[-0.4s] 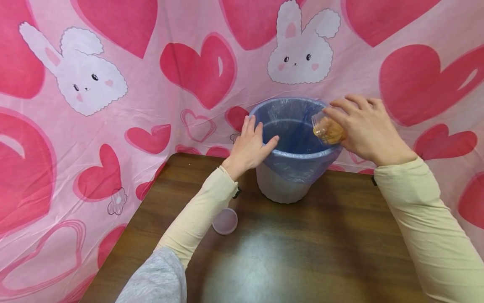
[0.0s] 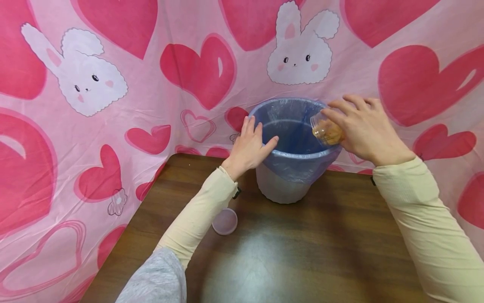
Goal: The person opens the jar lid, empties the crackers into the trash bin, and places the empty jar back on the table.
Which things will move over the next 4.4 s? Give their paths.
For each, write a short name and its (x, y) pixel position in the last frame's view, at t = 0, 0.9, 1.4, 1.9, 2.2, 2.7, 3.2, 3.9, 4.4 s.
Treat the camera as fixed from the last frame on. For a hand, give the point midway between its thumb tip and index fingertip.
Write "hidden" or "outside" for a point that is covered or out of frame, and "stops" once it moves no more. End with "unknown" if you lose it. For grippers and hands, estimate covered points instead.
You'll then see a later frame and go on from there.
clear plastic jar: (333, 125) (334, 125) (334, 125) (334, 125) (333, 126) (333, 127) (337, 128) (339, 130) (344, 135)
right hand: (336, 127) (338, 125) (338, 125) (337, 126) (337, 127) (337, 127) (338, 128) (344, 131) (348, 133)

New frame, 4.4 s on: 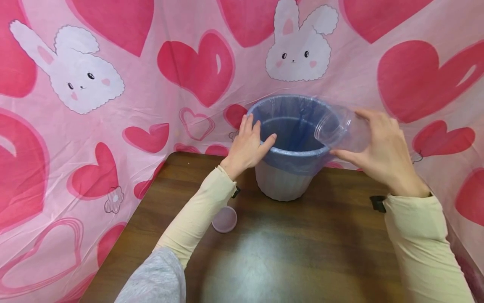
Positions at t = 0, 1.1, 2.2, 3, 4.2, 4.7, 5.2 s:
clear plastic jar: (343, 132) (346, 170) (322, 191) (306, 205) (297, 213) (295, 215) (293, 218)
right hand: (347, 131) (351, 169) (324, 191) (307, 205) (298, 214) (296, 216) (293, 219)

